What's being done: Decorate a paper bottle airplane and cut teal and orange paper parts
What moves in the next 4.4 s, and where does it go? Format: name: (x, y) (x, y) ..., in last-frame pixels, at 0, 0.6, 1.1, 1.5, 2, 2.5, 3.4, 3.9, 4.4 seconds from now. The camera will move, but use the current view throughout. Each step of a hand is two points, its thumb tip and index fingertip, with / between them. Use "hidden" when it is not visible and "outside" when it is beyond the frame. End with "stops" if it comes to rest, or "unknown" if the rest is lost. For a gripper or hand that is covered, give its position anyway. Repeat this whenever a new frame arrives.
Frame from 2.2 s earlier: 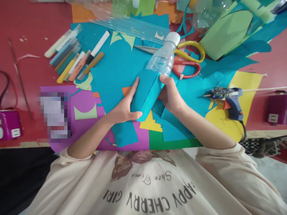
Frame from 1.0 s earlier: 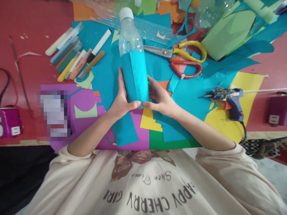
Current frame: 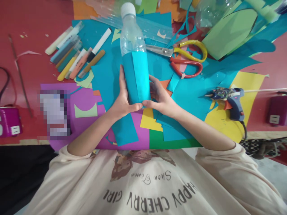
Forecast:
plastic bottle wrapped in teal paper: (135, 60) (158, 78) (133, 56) (130, 41) (134, 30) stops
rectangular teal paper: (120, 118) (120, 118) (120, 118) (120, 118) (117, 106) (117, 104) (121, 95) (139, 110) (135, 78)
left hand: (145, 108)/(122, 62) (148, 124)/(146, 75) (127, 85)/(122, 59) (114, 71)/(113, 64) (114, 75)/(97, 61) (120, 82)/(109, 62) (115, 74)/(110, 62) (125, 82)/(143, 79) (124, 71)/(133, 71)
right hand: (141, 106)/(141, 74) (164, 71)/(151, 68) (148, 100)/(145, 101) (146, 95)/(141, 83) (150, 88)/(151, 94) (155, 85)/(150, 71) (141, 115)/(127, 120) (141, 109)/(146, 112) (145, 97)/(157, 107)

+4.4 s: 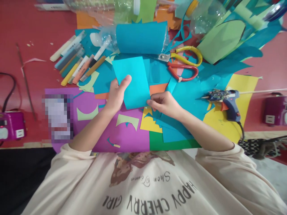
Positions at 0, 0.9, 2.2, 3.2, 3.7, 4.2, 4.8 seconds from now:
rectangular teal paper: (135, 82) (146, 103) (146, 103) (146, 102) (146, 103) (146, 103) (146, 108)
left hand: (124, 76)/(132, 76) (144, 93)/(141, 80) (141, 87)/(143, 85) (141, 87)/(142, 87) (141, 87)/(142, 87) (141, 87)/(142, 85) (143, 91)/(148, 92)
right hand: (144, 100)/(156, 109) (149, 90)/(152, 90) (151, 87)/(155, 93) (151, 87)/(155, 92) (151, 87)/(156, 93) (150, 87)/(155, 94) (151, 88)/(153, 95)

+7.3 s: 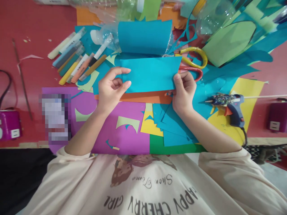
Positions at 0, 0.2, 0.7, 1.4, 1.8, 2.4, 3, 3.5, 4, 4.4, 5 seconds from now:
rectangular teal paper: (150, 75) (150, 75) (150, 74) (152, 73) (154, 73) (154, 71) (159, 67) (157, 92) (149, 98) (150, 98) (151, 100)
white marker with black tip: (100, 52) (100, 52) (100, 52) (100, 52) (100, 52) (100, 52) (100, 52) (100, 52) (100, 52) (100, 52) (91, 54)
black marker cap: (92, 62) (92, 62) (92, 62) (92, 62) (92, 62) (92, 62) (92, 62) (92, 62) (92, 62) (92, 62) (73, 52)
left hand: (132, 82)/(130, 73) (132, 82)/(129, 67) (126, 78)/(126, 74) (130, 83)/(127, 67) (130, 89)/(129, 62) (130, 89)/(127, 58) (137, 94)/(132, 62) (132, 90)/(141, 88) (152, 121)/(162, 114) (153, 123)/(165, 116) (153, 121)/(165, 115)
right hand: (178, 75)/(174, 82) (177, 75)/(173, 82) (178, 74)/(174, 81) (179, 73)/(175, 81) (180, 72)/(175, 80) (181, 71)/(174, 79) (170, 78)/(170, 90) (163, 86)/(168, 92) (154, 94)/(160, 97) (156, 85)/(152, 80) (86, 50)/(93, 52)

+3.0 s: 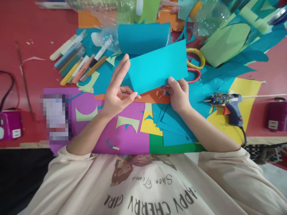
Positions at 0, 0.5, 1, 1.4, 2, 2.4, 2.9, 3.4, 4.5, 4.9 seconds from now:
rectangular teal paper: (157, 67) (156, 92) (149, 98) (149, 98) (150, 100) (150, 101) (149, 100) (151, 104) stops
white marker with black tip: (100, 53) (100, 53) (100, 53) (100, 53) (92, 56) (72, 47) (166, 89) (171, 80) (172, 84) (176, 86)
black marker cap: (93, 63) (93, 63) (93, 63) (93, 63) (74, 54) (60, 46) (155, 83) (155, 73) (143, 75) (143, 75)
left hand: (137, 94)/(131, 63) (131, 90)/(140, 88) (151, 120)/(161, 113) (153, 122)/(164, 115) (153, 121)/(164, 115) (153, 121)/(164, 115) (152, 123)/(164, 116) (155, 125)/(164, 114) stops
right hand: (169, 78)/(169, 90) (162, 86)/(167, 92) (153, 94)/(159, 97) (155, 86)/(151, 80) (87, 51)/(94, 54) (75, 50)/(78, 53) (154, 87)/(150, 85) (152, 75)/(153, 75) (173, 75)/(165, 73) (162, 88)/(161, 79)

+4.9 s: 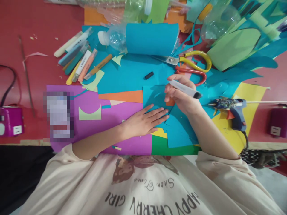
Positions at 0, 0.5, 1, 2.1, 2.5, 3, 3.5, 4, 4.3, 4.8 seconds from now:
white marker with black tip: (184, 89) (165, 95) (177, 89) (181, 92) (174, 94) (184, 87) (167, 98) (164, 100) (164, 101) (167, 98)
left hand: (158, 128)/(168, 116) (158, 128)/(168, 117) (158, 124)/(168, 113) (158, 127)/(168, 114) (160, 128)/(168, 113) (149, 108)/(152, 89) (149, 107)/(151, 85) (147, 102)/(149, 74) stops
right hand: (169, 90)/(167, 81) (159, 92)/(156, 88) (167, 89)/(170, 81) (179, 86)/(160, 78) (176, 87)/(152, 83) (186, 77)/(165, 75) (156, 95)/(154, 96) (151, 99)/(150, 99) (150, 100)/(150, 100) (152, 96)/(152, 97)

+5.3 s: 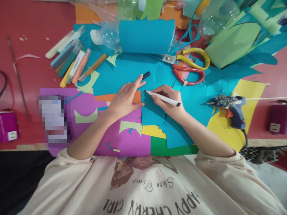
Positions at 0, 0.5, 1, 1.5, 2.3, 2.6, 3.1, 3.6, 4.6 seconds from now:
rectangular teal paper: (153, 106) (153, 106) (153, 106) (153, 106) (153, 106) (153, 106) (153, 106) (153, 106) (149, 113)
white marker with black tip: (163, 98) (166, 96) (171, 95) (174, 94) (180, 94) (182, 94) (185, 93) (188, 92) (181, 90)
black marker cap: (146, 75) (146, 75) (146, 75) (146, 75) (146, 75) (146, 75) (146, 75) (146, 75) (140, 79)
left hand: (143, 103)/(146, 75) (143, 103)/(147, 74) (143, 103)/(147, 74) (143, 104)/(147, 74) (142, 104)/(147, 74) (143, 104)/(147, 74) (142, 104)/(147, 74) (142, 103)/(147, 74) (140, 89)/(142, 84)
right hand: (150, 95)/(150, 96) (152, 93)/(153, 95) (155, 90)/(158, 94) (159, 89)/(163, 92) (166, 90)/(169, 93) (168, 90)/(174, 95) (171, 90)/(177, 96) (173, 88)/(179, 97) (172, 82)/(169, 87)

